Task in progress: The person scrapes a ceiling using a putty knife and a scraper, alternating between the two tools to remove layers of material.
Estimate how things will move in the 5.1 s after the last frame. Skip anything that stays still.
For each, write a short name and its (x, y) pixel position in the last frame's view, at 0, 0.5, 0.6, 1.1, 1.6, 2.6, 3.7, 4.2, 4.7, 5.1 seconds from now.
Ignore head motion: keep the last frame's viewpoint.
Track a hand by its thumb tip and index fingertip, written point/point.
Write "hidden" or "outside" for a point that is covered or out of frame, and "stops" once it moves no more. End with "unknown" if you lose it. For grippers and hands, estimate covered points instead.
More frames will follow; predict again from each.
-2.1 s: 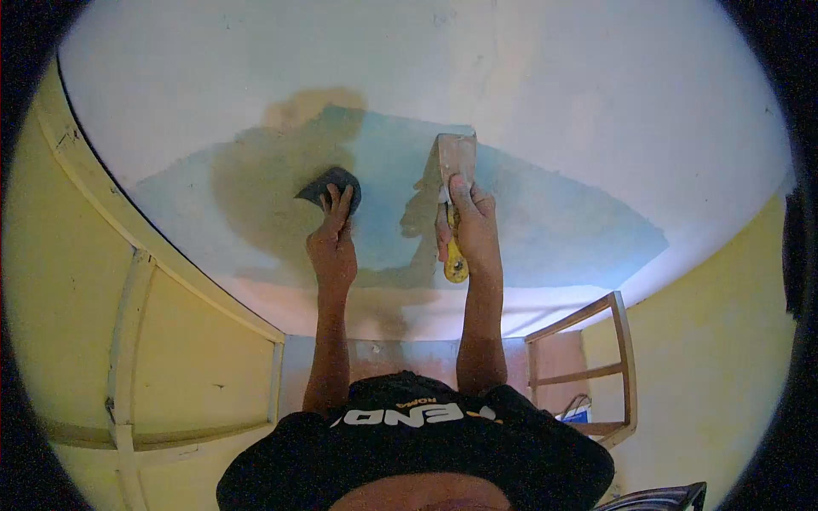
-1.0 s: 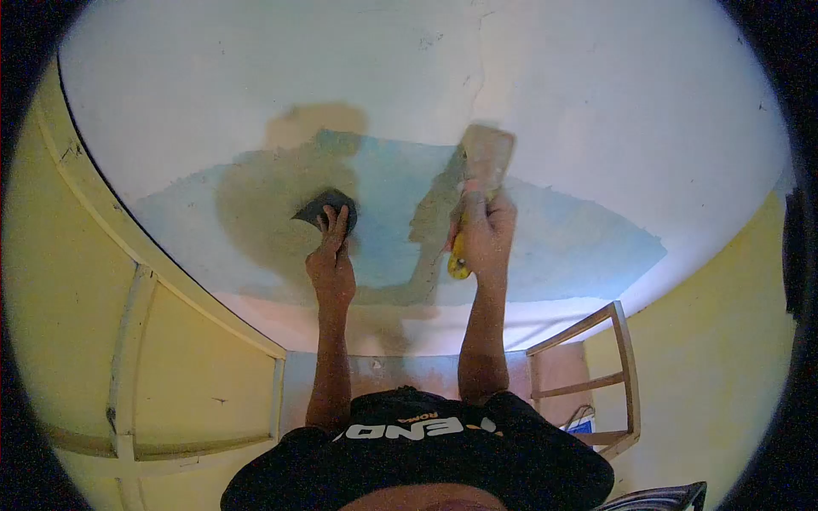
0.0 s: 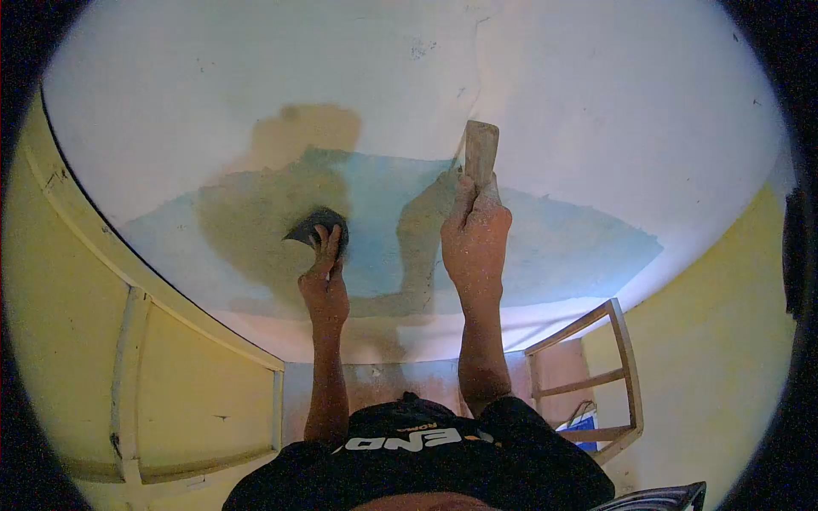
putty knife with yellow handle: (477, 185) (466, 203) (466, 205) (472, 206) (472, 196) (480, 192) (502, 180) (467, 191) (482, 191) (476, 190)
right hand: (457, 190)/(465, 183) (450, 202)/(455, 197) (447, 203)/(453, 200) (464, 200)/(461, 212) (462, 190)/(458, 201) (464, 196)/(471, 191) (491, 177)/(495, 202) (452, 185)/(449, 197) (471, 184)/(469, 195) (462, 183)/(460, 194)

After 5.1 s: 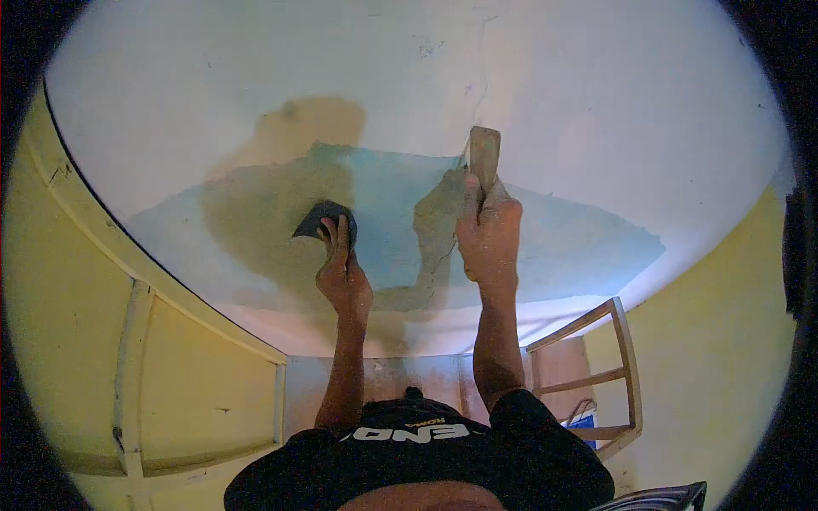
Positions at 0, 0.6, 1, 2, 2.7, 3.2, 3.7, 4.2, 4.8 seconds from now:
putty knife with yellow handle: (481, 188) (478, 187) (476, 186) (479, 195) (482, 176) (480, 183) (471, 201) (484, 180) (481, 184)
right hand: (467, 181)/(465, 192) (464, 179)/(462, 189) (463, 175)/(461, 194) (468, 186)/(466, 206) (469, 168)/(464, 179) (464, 179)/(466, 183) (458, 195)/(459, 206) (470, 171)/(467, 191) (467, 177)/(463, 198)

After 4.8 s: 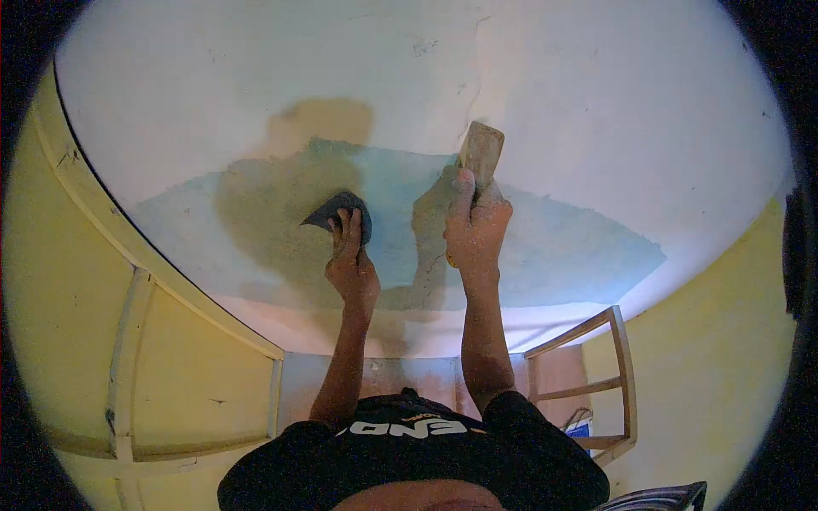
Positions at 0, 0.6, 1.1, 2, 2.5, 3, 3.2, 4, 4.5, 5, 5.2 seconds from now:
putty knife with yellow handle: (476, 183) (469, 185) (483, 186) (492, 183) (485, 185) (485, 182) (484, 181) (486, 184) (470, 185) (479, 179) (476, 178)
right hand: (461, 176)/(458, 196) (455, 177)/(451, 194) (470, 178)/(467, 186) (482, 170)/(476, 194) (475, 170)/(471, 195) (475, 168)/(470, 190) (478, 168)/(471, 188) (478, 170)/(468, 193) (459, 176)/(448, 196) (468, 169)/(463, 186) (460, 169)/(459, 185)

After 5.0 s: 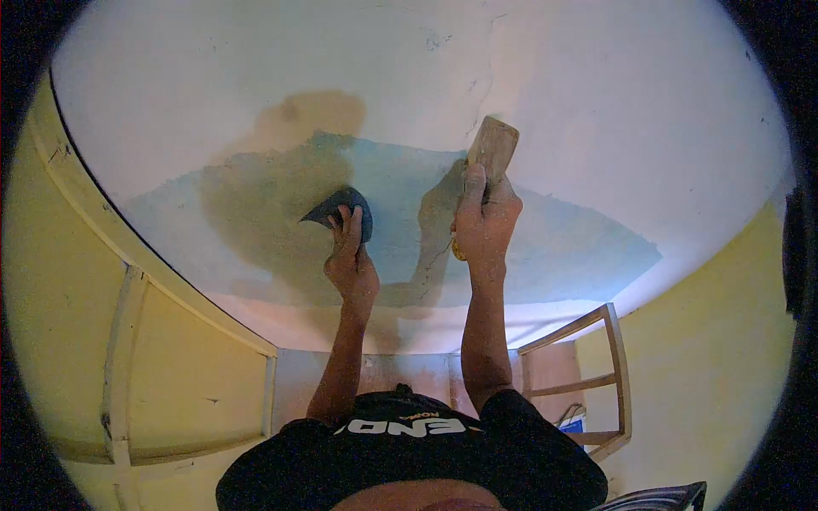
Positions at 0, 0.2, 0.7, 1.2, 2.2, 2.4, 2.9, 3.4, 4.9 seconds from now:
putty knife with yellow handle: (483, 176) (480, 175) (481, 172) (489, 152) (483, 163) (484, 165) (478, 192) (481, 184) (472, 183)
right hand: (472, 166)/(466, 183) (465, 166)/(462, 183) (467, 162)/(463, 172) (480, 139)/(470, 160) (467, 158)/(460, 172) (465, 160)/(464, 168) (461, 189)/(471, 181) (467, 174)/(464, 193) (467, 173)/(451, 208)

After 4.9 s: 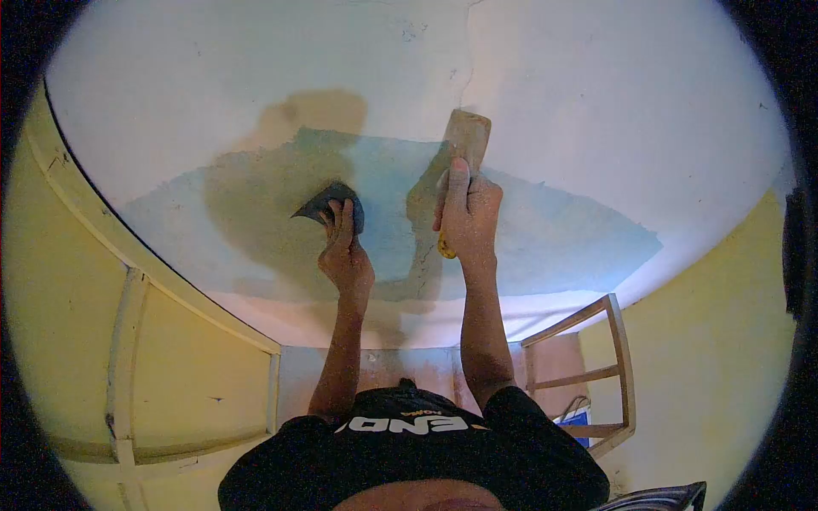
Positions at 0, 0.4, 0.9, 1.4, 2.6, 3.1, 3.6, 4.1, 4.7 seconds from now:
putty knife with yellow handle: (460, 172) (468, 174) (463, 174) (467, 167) (467, 171) (474, 186) (462, 179) (459, 189) (453, 189)
right hand: (455, 162)/(440, 199) (464, 163)/(443, 203) (457, 164)/(442, 200) (462, 155)/(443, 192) (473, 150)/(450, 186) (473, 173)/(455, 202) (454, 166)/(437, 203) (444, 184)/(441, 206) (440, 181)/(437, 211)

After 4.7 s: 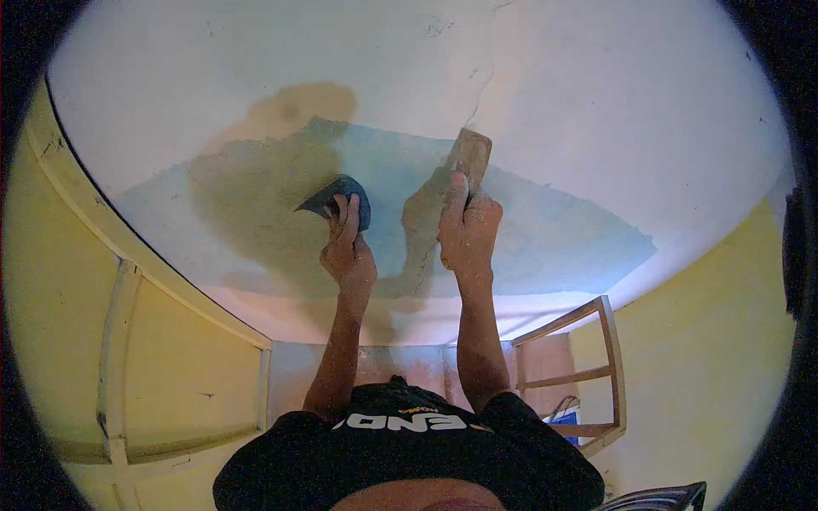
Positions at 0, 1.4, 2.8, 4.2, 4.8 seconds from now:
putty knife with yellow handle: (464, 188) (481, 189) (453, 283) (435, 314) (444, 202)
dark sandpaper sheet: (337, 201) (339, 201) (275, 148) (283, 161) (305, 179)
left hand: (352, 227)/(351, 196) (352, 230)/(352, 195) (302, 182)/(289, 146) (298, 192)/(298, 160) (318, 218)/(322, 179)
right hand: (452, 179)/(446, 208) (464, 182)/(467, 199) (449, 273)/(440, 287) (435, 320)/(427, 304) (441, 204)/(425, 201)

